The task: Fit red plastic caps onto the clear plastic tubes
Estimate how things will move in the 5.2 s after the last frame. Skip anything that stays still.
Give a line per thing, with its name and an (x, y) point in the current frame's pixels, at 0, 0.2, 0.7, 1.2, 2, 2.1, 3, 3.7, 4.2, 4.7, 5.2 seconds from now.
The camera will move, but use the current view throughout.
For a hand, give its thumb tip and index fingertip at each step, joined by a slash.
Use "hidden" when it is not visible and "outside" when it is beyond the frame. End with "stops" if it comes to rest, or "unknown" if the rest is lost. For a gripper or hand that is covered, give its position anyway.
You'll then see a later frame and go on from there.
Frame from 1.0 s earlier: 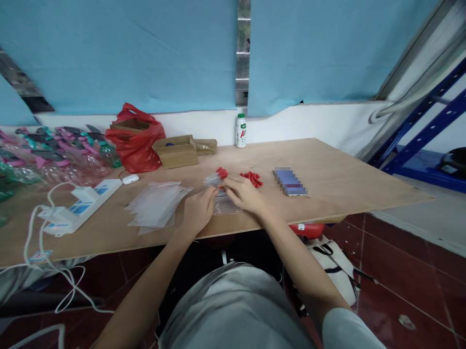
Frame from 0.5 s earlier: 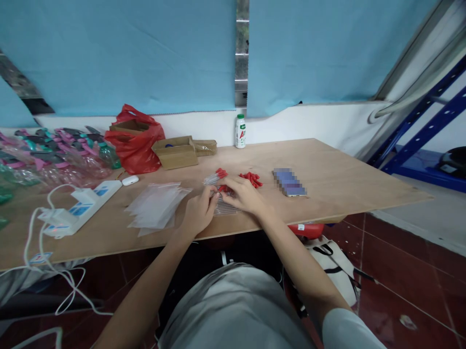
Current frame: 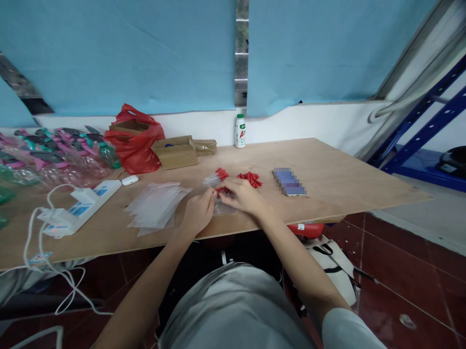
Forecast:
red plastic cap: hidden hidden hidden hidden hidden hidden hidden hidden (234, 178) (221, 186) (223, 188)
left hand: (213, 194)/(215, 199) (215, 195)/(216, 200) (215, 195)/(216, 199) (216, 196)/(219, 199) (211, 197)/(215, 197) (210, 196)/(215, 196) (215, 202)/(225, 195) (216, 203)/(225, 195) (217, 201)/(225, 195) (214, 192)/(218, 187) (215, 194)/(218, 198)
right hand: (220, 194)/(216, 193) (222, 194)/(217, 193) (222, 193)/(218, 193) (224, 184)/(221, 187) (254, 179)/(248, 176) (256, 178)/(248, 175) (247, 177)/(240, 175) (233, 189)/(234, 190) (236, 177)/(233, 174) (227, 186)/(221, 185) (224, 194)/(220, 190)

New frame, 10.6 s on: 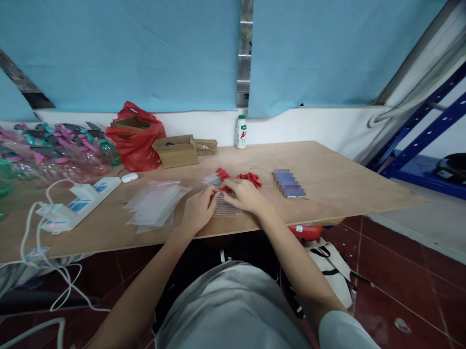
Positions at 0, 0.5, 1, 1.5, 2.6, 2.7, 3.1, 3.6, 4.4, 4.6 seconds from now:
red plastic cap: hidden hidden hidden hidden hidden hidden (240, 181) (235, 178) (223, 188) (223, 190)
right hand: (223, 193)/(221, 191) (225, 195)/(225, 197) (224, 188)/(220, 187) (224, 183)/(224, 187) (246, 177)/(241, 175) (246, 179)/(241, 179) (240, 183)/(238, 181) (238, 178)/(233, 177) (223, 194)/(220, 191) (222, 194)/(221, 193)

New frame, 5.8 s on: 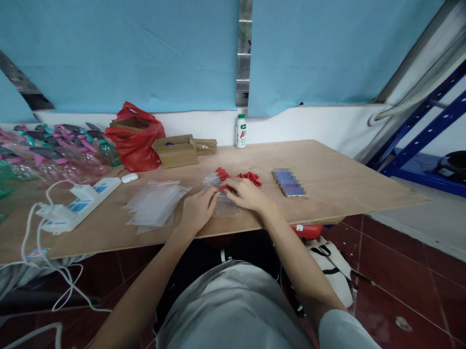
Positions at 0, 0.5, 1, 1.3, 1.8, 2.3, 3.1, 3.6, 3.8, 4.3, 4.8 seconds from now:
right hand: (226, 191)/(220, 191) (226, 196)/(226, 196) (229, 197)/(227, 199) (229, 196)/(227, 199) (224, 195)/(222, 194) (224, 195)/(223, 195) (227, 197)/(228, 200) (228, 196)/(228, 200) (224, 193)/(224, 196) (223, 194)/(222, 193) (227, 196)/(226, 198)

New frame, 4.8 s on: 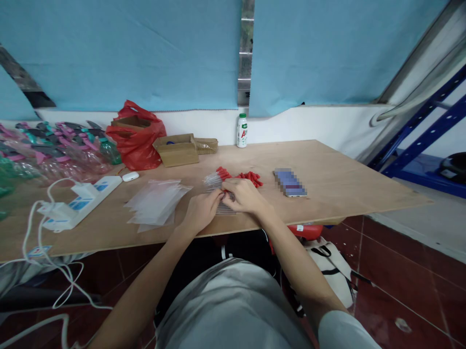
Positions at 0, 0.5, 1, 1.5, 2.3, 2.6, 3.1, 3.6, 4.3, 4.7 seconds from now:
red plastic cap: hidden hidden hidden hidden hidden hidden hidden (229, 179) (222, 186) (224, 188)
right hand: (227, 195)/(227, 198) (226, 194)/(225, 197) (223, 192)/(223, 193) (226, 194)/(226, 196) (226, 192)/(223, 193) (225, 184)/(229, 193) (228, 179)/(228, 187) (229, 177)/(227, 184) (224, 186)/(221, 189) (224, 192)/(222, 190)

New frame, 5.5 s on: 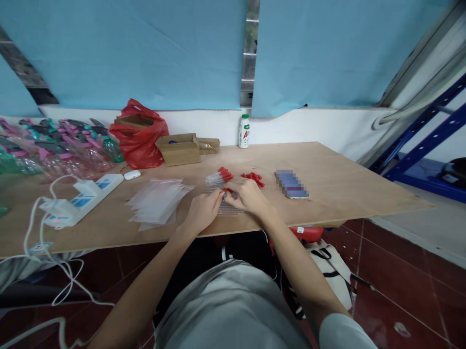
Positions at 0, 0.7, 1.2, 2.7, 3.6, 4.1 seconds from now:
right hand: (229, 193)/(225, 195) (226, 193)/(224, 191) (229, 193)/(226, 195) (249, 175)/(244, 172) (250, 180)/(248, 180) (237, 189)/(231, 187)

